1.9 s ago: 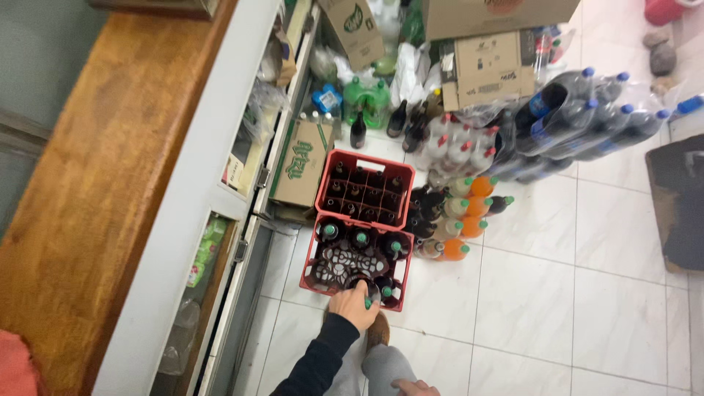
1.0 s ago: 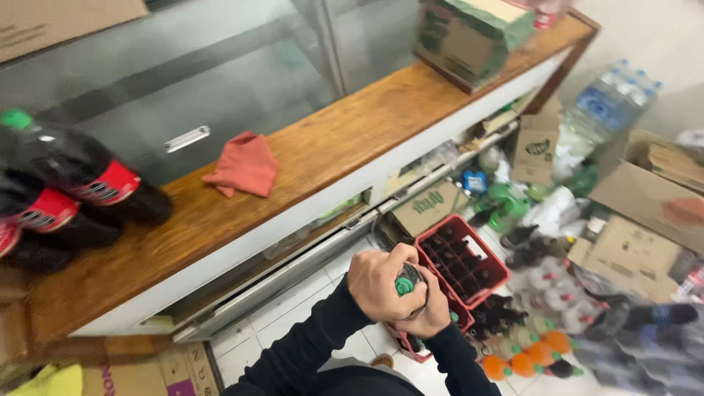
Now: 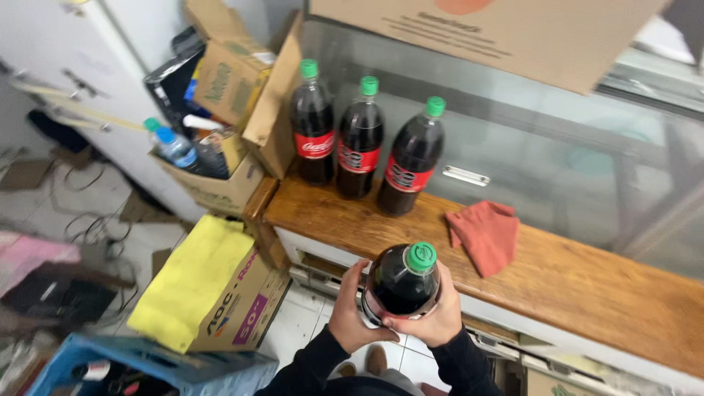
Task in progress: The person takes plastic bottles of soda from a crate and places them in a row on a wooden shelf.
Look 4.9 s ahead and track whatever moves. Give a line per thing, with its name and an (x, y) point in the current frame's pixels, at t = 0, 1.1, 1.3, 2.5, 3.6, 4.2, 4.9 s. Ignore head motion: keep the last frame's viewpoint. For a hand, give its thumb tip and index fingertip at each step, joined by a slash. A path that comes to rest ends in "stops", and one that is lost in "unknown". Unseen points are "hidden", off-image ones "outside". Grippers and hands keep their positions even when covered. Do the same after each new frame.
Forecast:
cola bottle with green cap: (401, 284) (284, 172) (284, 167) (295, 167) stops
left hand: (399, 339)/(363, 259) (317, 219)/(276, 186) (313, 213)/(275, 180) (313, 208)/(283, 171) (421, 349)/(413, 325) outside outside
right hand: (387, 319)/(424, 257) (318, 235)/(332, 194) (322, 224)/(331, 200) (321, 229)/(332, 215) (405, 350)/(414, 329) outside outside

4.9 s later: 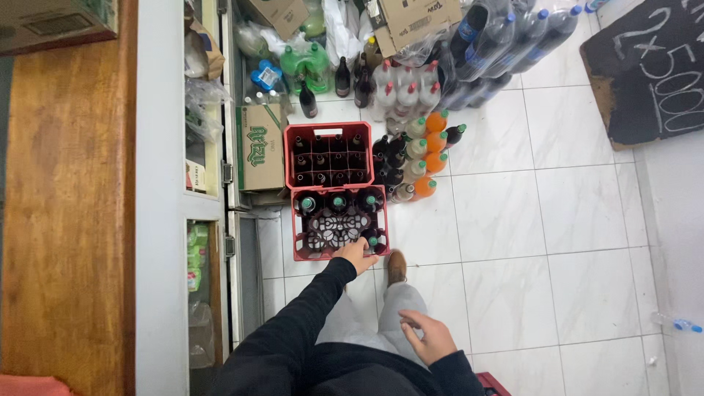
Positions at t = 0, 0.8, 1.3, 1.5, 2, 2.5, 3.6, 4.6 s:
cola bottle with green cap: (374, 240) (368, 239) (369, 237) (373, 238) (390, 242) (394, 272) outside outside
left hand: (379, 256)/(366, 249) (380, 248)/(368, 243) (378, 242)/(371, 242) (382, 243)/(374, 243) (404, 251)/(393, 247) (426, 292)/(416, 289) outside outside
right hand: (403, 324)/(399, 311) (419, 334)/(414, 329) (413, 336)/(409, 332) (413, 331)/(408, 326) (410, 279)/(414, 253) (395, 289)/(364, 227) outside outside

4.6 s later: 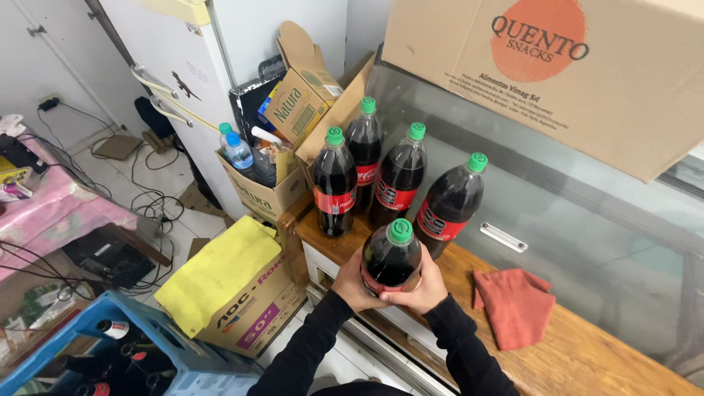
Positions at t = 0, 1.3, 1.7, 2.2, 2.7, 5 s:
cola bottle with green cap: (392, 260) (377, 211) (376, 219) stops
left hand: (394, 304)/(372, 243) (376, 253)/(350, 216) (372, 273)/(348, 264) (398, 370)/(387, 357) outside outside
right hand: (378, 297)/(402, 235) (369, 241)/(401, 201) (389, 267)/(407, 237) (399, 351)/(402, 337) outside unknown

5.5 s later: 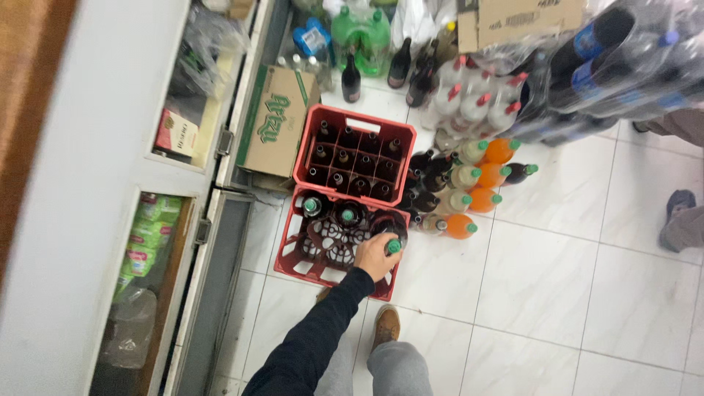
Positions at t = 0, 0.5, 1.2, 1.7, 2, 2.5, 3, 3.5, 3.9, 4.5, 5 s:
cola bottle with green cap: (388, 233) (398, 378) outside outside hidden outside outside outside outside outside outside
left hand: (401, 253)/(397, 237) (414, 366)/(406, 342) outside unknown

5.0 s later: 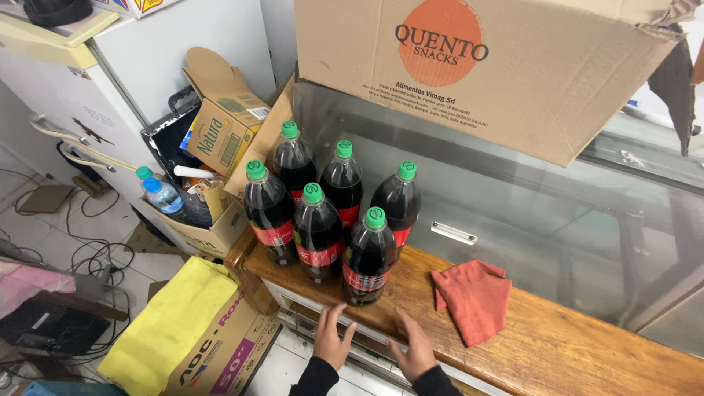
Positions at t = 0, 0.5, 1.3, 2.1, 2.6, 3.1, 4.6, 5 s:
left hand: (355, 321)/(346, 301) outside outside outside outside outside outside outside
right hand: (386, 338)/(398, 306) outside/(409, 384) outside outside outside outside outside outside

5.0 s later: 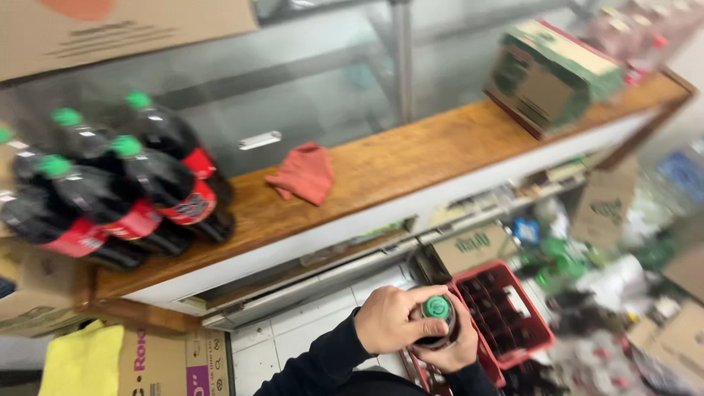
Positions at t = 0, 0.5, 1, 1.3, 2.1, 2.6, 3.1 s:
cola bottle with green cap: (435, 320) (348, 262) (301, 214) (292, 191) (250, 156) (241, 150) (239, 155)
red cloth: (304, 174) (304, 174) (304, 174) (304, 174) (338, 181) stops
left hand: (447, 324)/(446, 293) (319, 303)/(309, 227) (310, 237)/(270, 196) (309, 209)/(257, 187) (271, 168)/(221, 153) (262, 162)/(210, 148) (262, 174)/(215, 168)
right hand: (410, 344)/(450, 294) (338, 293)/(366, 236) (305, 239)/(302, 186) (320, 165)/(300, 155) (327, 196)/(336, 185) stops

